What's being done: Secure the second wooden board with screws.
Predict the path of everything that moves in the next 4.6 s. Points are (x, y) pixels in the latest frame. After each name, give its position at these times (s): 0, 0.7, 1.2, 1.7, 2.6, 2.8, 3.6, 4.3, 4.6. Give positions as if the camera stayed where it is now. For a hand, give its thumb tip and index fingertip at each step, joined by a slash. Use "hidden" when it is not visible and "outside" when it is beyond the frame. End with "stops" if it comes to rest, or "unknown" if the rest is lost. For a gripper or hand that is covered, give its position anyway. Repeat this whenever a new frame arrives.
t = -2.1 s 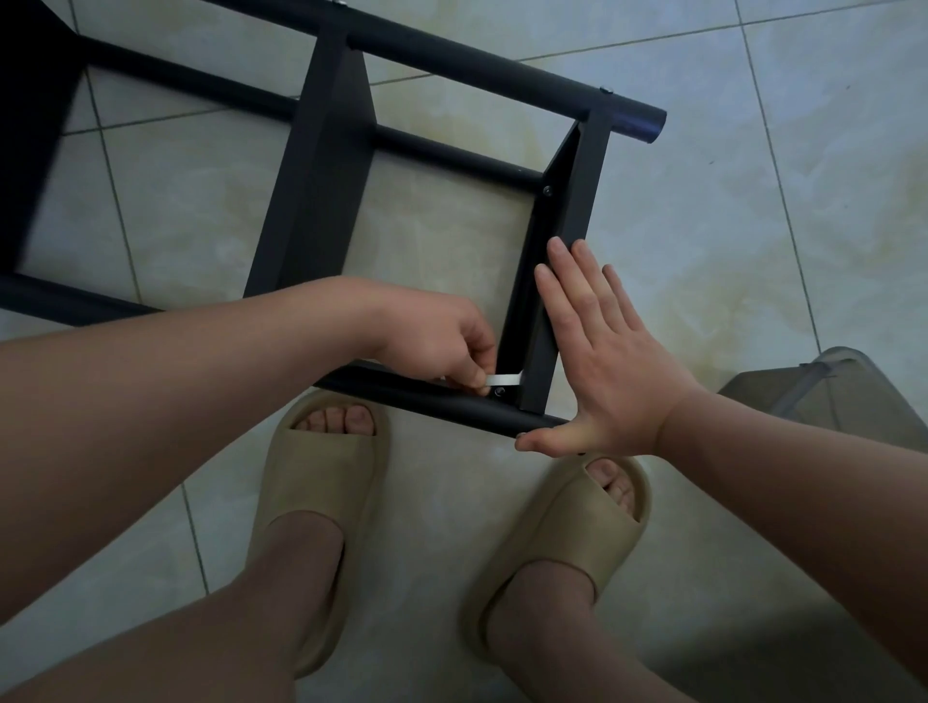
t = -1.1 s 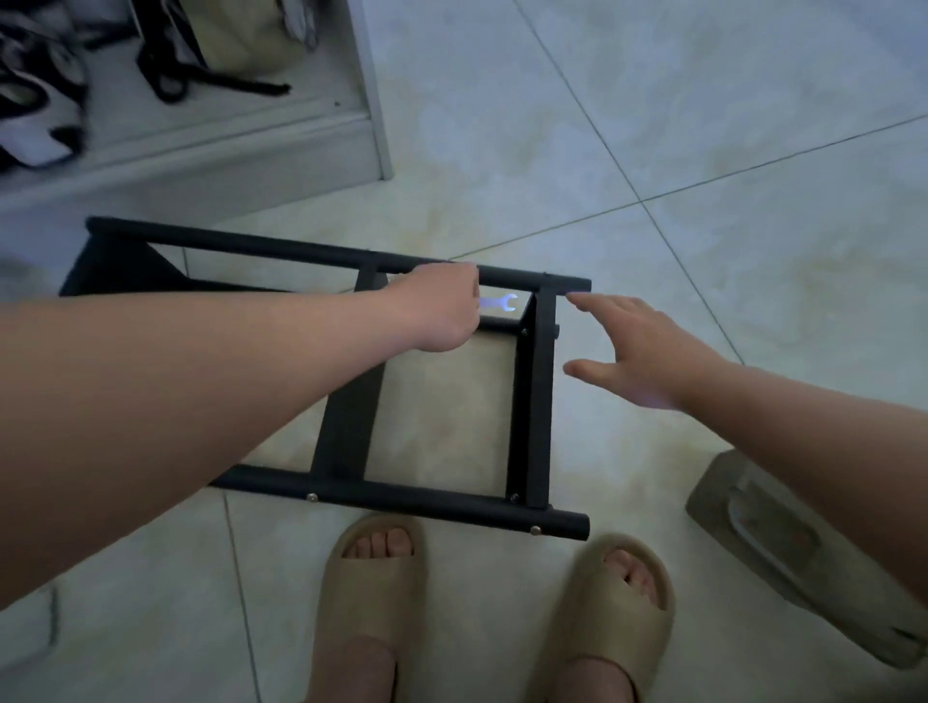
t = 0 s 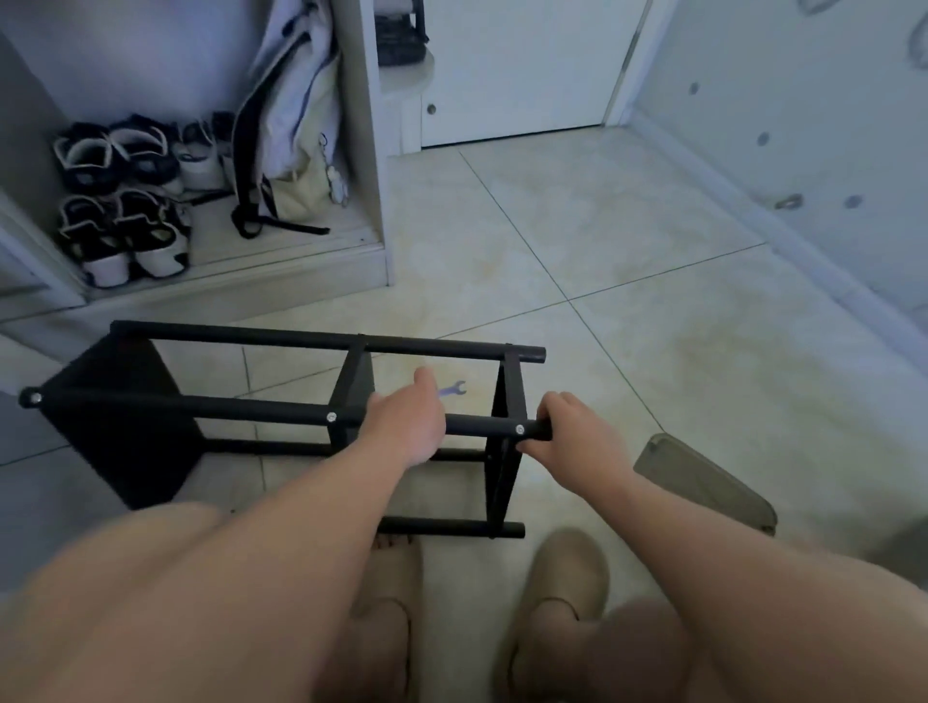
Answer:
black three-tier shelf rack: (348, 399) (327, 556) (328, 572) (337, 556) stops
small silver wrench: (450, 390) (433, 584) (436, 610) (490, 607) (500, 597) (503, 596) (503, 589) (501, 598) (501, 600)
left hand: (421, 402)/(428, 396) (402, 596)/(409, 585) (403, 618)/(408, 617) (467, 616)/(475, 629) (497, 581)/(497, 581) (504, 581)/(503, 584) (497, 570)/(503, 577) (500, 583)/(504, 600) (497, 583)/(503, 602)
right hand: (519, 438)/(543, 425) outside/(534, 662) outside/(518, 538) outside/(522, 530) outside/(520, 523) stops

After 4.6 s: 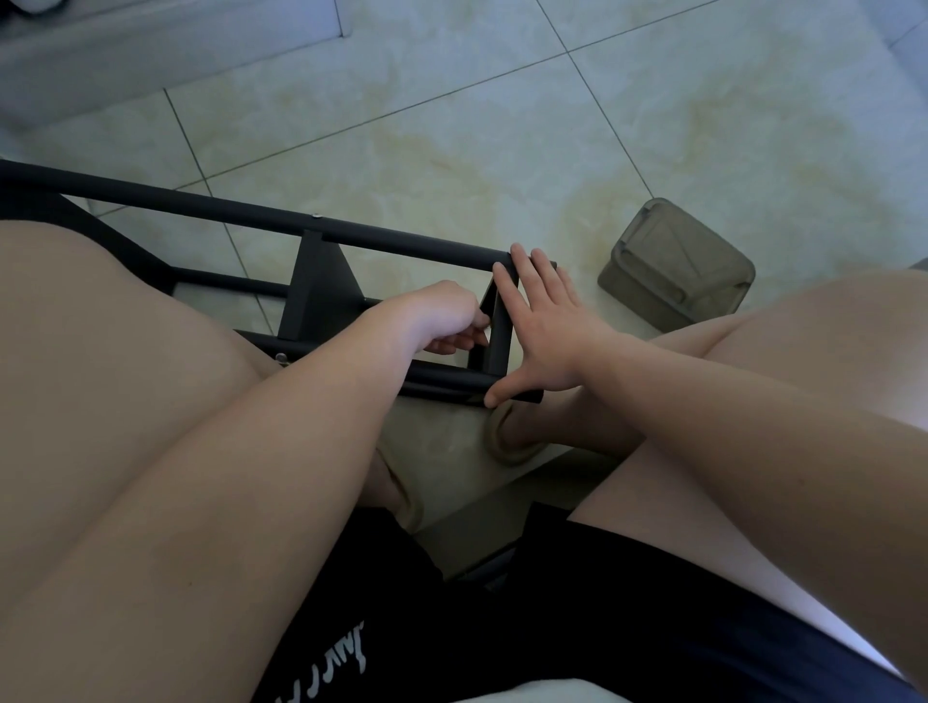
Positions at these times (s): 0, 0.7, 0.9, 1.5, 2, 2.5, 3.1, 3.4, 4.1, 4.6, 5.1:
small silver wrench: (486, 330) (478, 341) (475, 346) (475, 359) (475, 342) (483, 329) (487, 315) (487, 321) (486, 331) (484, 336) (478, 341)
left hand: (482, 317)/(487, 331) (465, 326)/(475, 338) (460, 333)/(469, 347) (457, 358)/(464, 361) (455, 336)/(469, 341) (488, 307)/(487, 310) (485, 296)/(488, 301) (484, 303)/(487, 308) (484, 317)/(485, 328) (475, 319)/(481, 328) (467, 326)/(474, 339)

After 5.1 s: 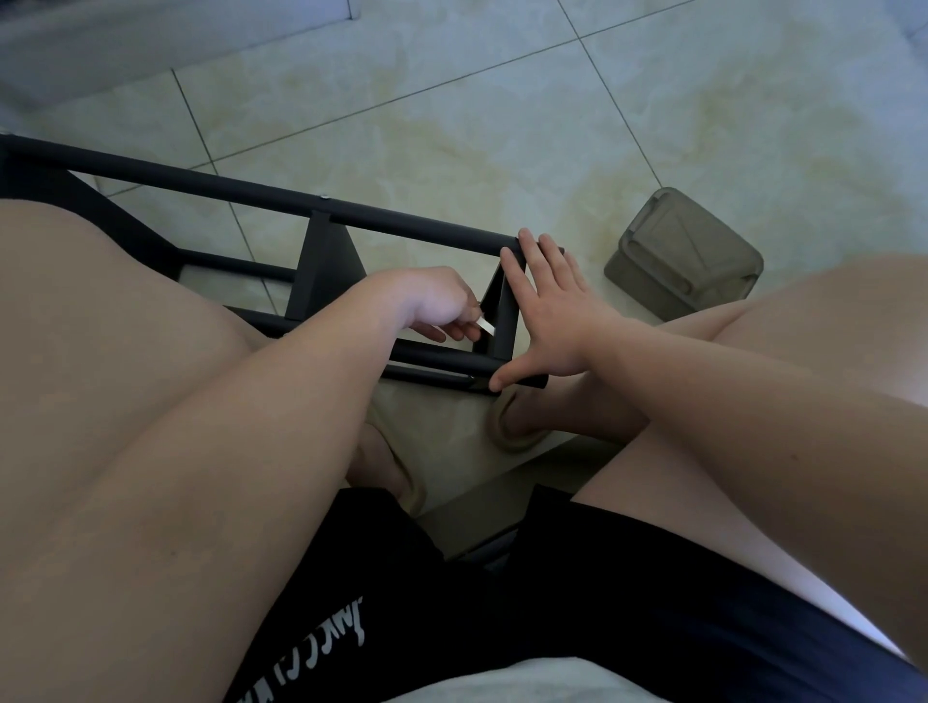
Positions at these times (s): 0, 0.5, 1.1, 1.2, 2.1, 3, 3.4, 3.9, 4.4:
small silver wrench: (484, 325) (481, 336) (477, 332) (475, 334) (495, 303) (492, 315) (491, 319) (487, 324) (480, 331)
left hand: (473, 310)/(480, 323) (467, 330)/(470, 342) (455, 328)/(460, 337) (456, 327)/(467, 333) (494, 287)/(492, 285) (491, 303)/(493, 315) (485, 304)/(492, 315) (476, 308)/(485, 322) (467, 322)/(473, 335)

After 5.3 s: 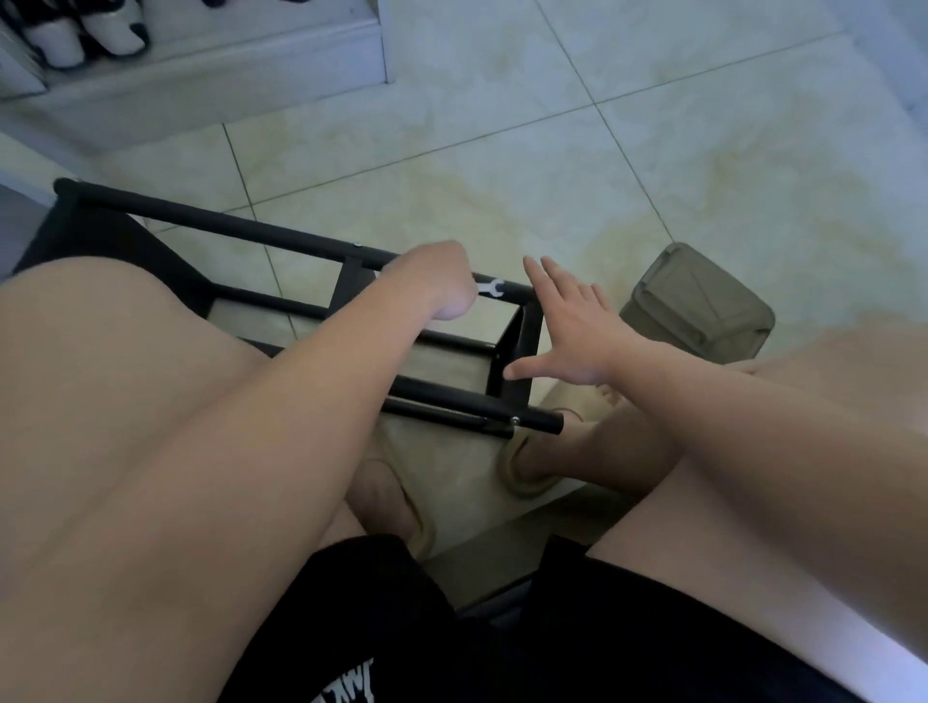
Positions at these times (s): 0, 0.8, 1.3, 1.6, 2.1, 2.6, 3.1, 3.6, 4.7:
black three-tier shelf rack: (348, 287) (384, 240) (405, 152) (405, 163) (406, 156) (405, 162) stops
small silver wrench: (486, 287) (468, 175) (468, 219) (469, 242) (487, 243) (509, 236) stops
left hand: (449, 281)/(453, 291) (445, 165)/(442, 179) (448, 215)/(449, 220) (447, 235)/(445, 243) (475, 235)/(480, 245) (505, 232)/(509, 235) (508, 221)/(509, 224) (511, 223)/(511, 227) (506, 229)/(508, 237)
right hand: (500, 373)/(527, 258) (536, 224)/(555, 182) (524, 250)/(531, 233) (518, 273)/(531, 257) (503, 267)/(515, 188) (501, 266)/(513, 196) stops

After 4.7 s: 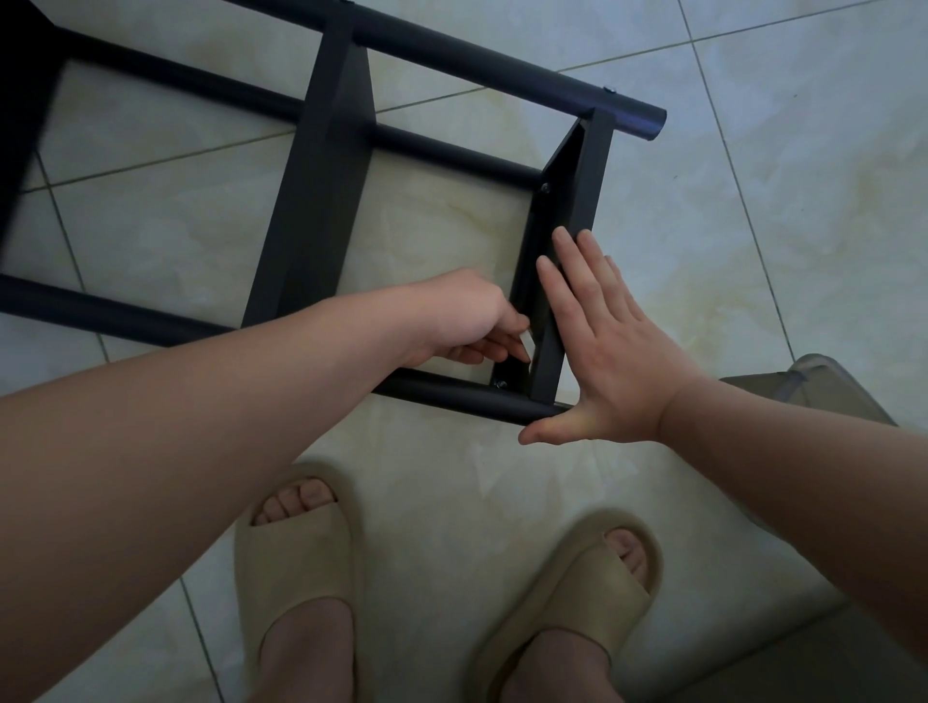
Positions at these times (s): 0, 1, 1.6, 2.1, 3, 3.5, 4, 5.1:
small silver wrench: (528, 344) (510, 365) (498, 360) (520, 345) (530, 339) (531, 341) (526, 344) (509, 367)
left hand: (525, 321)/(527, 335) (487, 364)/(496, 377) (480, 357)/(492, 357) (524, 326)/(523, 326) (531, 317)/(530, 321) (530, 320)/(531, 325) (522, 325)/(527, 334) (483, 370)/(489, 378)

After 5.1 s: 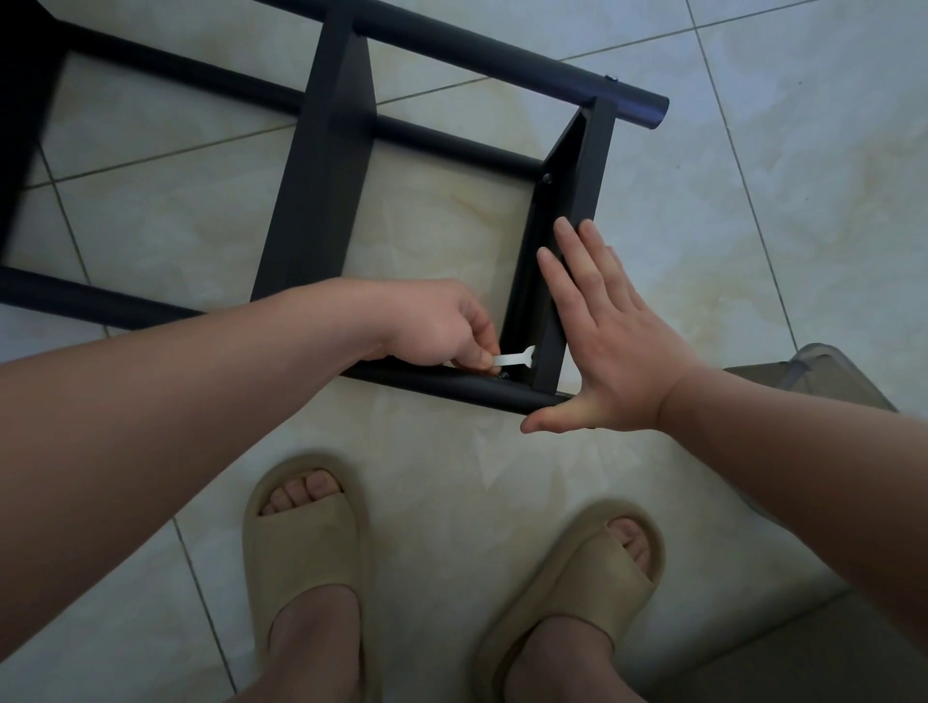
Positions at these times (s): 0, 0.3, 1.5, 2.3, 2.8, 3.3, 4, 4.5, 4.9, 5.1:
black three-tier shelf rack: (319, 165) (318, 160) (258, 291) outside outside outside outside stops
small silver wrench: (512, 358) (509, 350) (590, 66) outside outside outside outside outside outside outside
left hand: (487, 362)/(492, 369) (482, 354)/(483, 369) (525, 53)/(522, 66) outside outside outside outside outside outside outside
right hand: (509, 412)/(544, 249) (510, 419)/(540, 252) (673, 263)/(751, 194) outside outside outside outside outside outside outside

